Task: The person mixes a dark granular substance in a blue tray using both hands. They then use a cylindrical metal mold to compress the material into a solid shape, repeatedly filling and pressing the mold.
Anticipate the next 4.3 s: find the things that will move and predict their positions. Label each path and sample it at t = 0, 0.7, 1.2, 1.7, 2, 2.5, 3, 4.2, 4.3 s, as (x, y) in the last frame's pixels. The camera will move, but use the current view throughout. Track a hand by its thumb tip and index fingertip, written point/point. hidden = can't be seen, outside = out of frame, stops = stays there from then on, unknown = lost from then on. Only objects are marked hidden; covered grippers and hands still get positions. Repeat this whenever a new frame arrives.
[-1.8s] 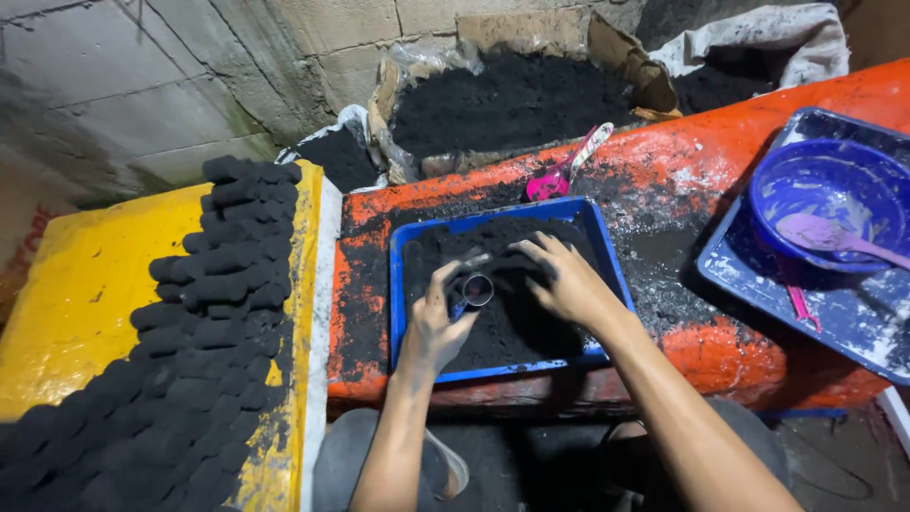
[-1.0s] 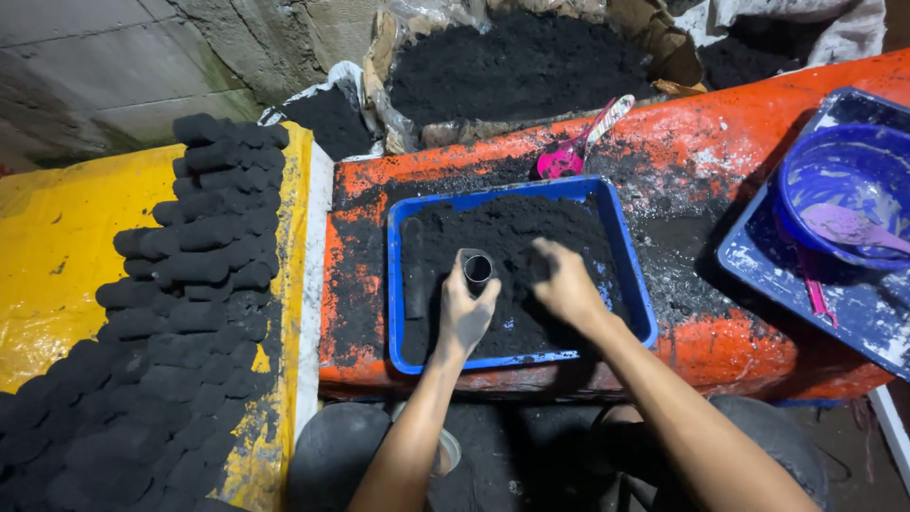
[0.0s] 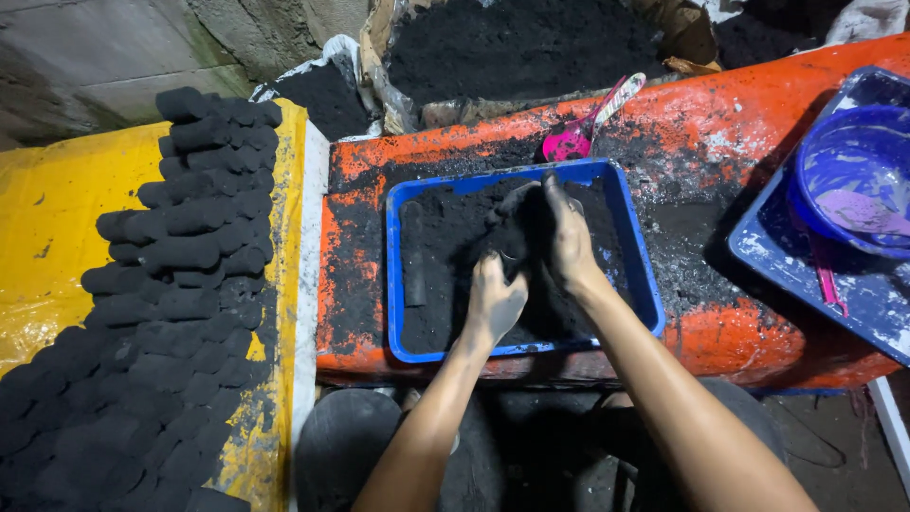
cylindrical metal mold: (505, 259) (503, 264) (507, 262) (474, 249) (483, 246) (495, 248) (495, 246) (566, 194) (566, 194)
left hand: (522, 272)/(510, 253) (518, 282)/(495, 246) (515, 284)/(495, 250) (495, 224)/(429, 223) (457, 213)/(468, 221) (470, 221)/(481, 232) (477, 213)/(487, 230) (522, 238)/(508, 208) (533, 246)/(521, 214)
right hand: (558, 184)/(531, 208) (550, 307)/(541, 269) (533, 191)/(510, 200) (596, 200)/(582, 182) (550, 206)/(535, 202) (512, 278)/(499, 253) (505, 262)/(505, 246) (615, 176)/(609, 181) (615, 176)/(609, 182)

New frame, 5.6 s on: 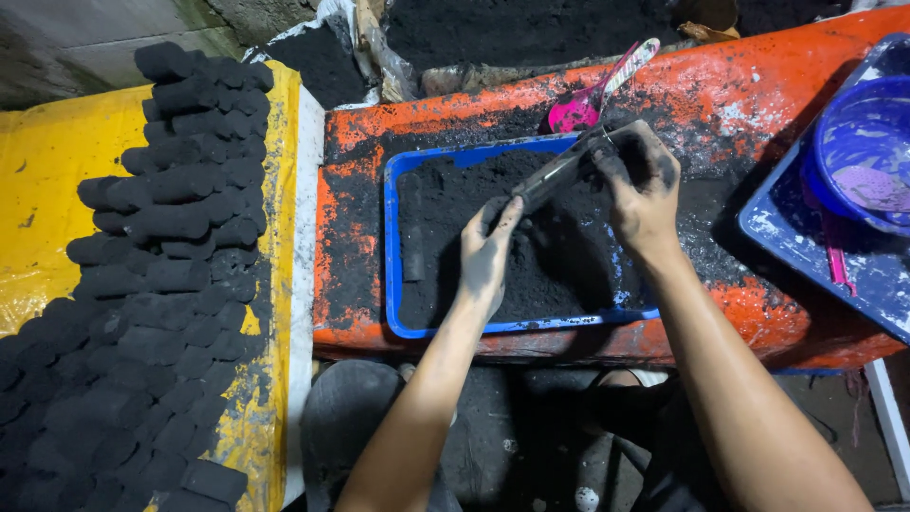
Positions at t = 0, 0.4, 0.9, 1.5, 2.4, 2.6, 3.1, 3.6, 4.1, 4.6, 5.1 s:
cylindrical metal mold: (556, 174) (553, 188) (464, 191) (520, 223) stops
left hand: (516, 200)/(519, 203) (535, 224)/(507, 155) (490, 212)/(462, 174) (533, 243)/(518, 200) (530, 242)/(512, 201) (526, 248)/(504, 201) (531, 245)/(504, 206) (531, 243)/(506, 204) (526, 249)/(506, 209) (536, 236)/(504, 206) (533, 239)/(501, 206)
right hand: (597, 146)/(597, 150) (550, 181)/(575, 167) (529, 270)/(507, 215) (559, 256)/(549, 201) (586, 137)/(555, 148) (582, 162)/(570, 148) (575, 309)/(563, 244) (577, 257)/(574, 238) (580, 146)/(569, 150) (539, 306)/(530, 229) (584, 187)/(572, 182)

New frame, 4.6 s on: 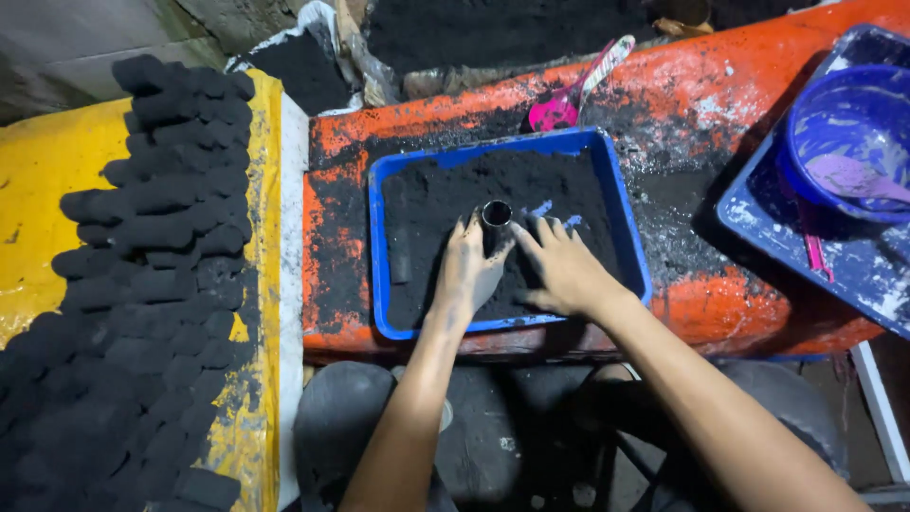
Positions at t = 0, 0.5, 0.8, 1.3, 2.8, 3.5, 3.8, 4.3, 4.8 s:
right hand: (524, 302)/(512, 227) (560, 183)/(550, 179) (567, 147)/(542, 156) (538, 311)/(543, 248) (518, 246)/(518, 211) (599, 144)/(579, 174) (555, 130)/(531, 137) (535, 239)/(534, 213) (508, 298)/(511, 288)

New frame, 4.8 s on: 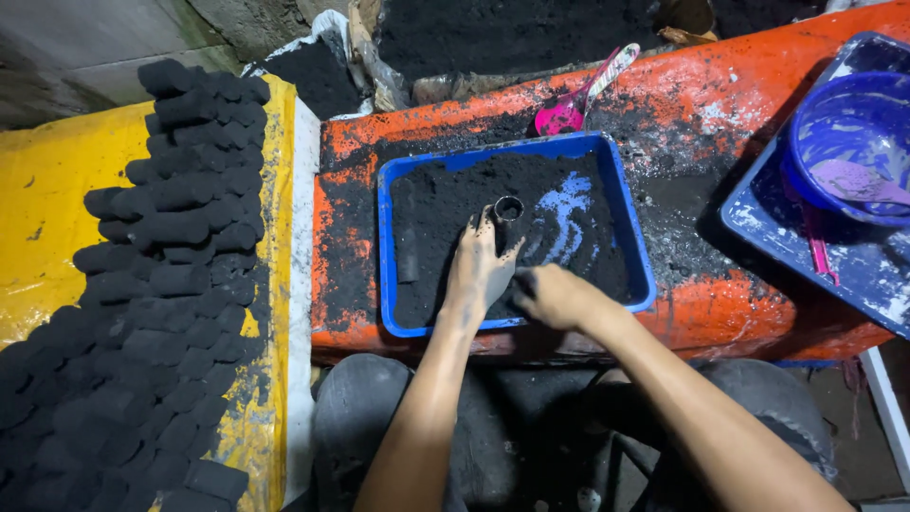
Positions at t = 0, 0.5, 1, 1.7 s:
left hand: (522, 239)/(492, 207) (510, 255)/(493, 236) (501, 250)/(501, 229) (500, 263)/(497, 211)
right hand: (512, 297)/(515, 288) (519, 205)/(515, 182) (522, 259)/(510, 224) (542, 238)/(530, 219)

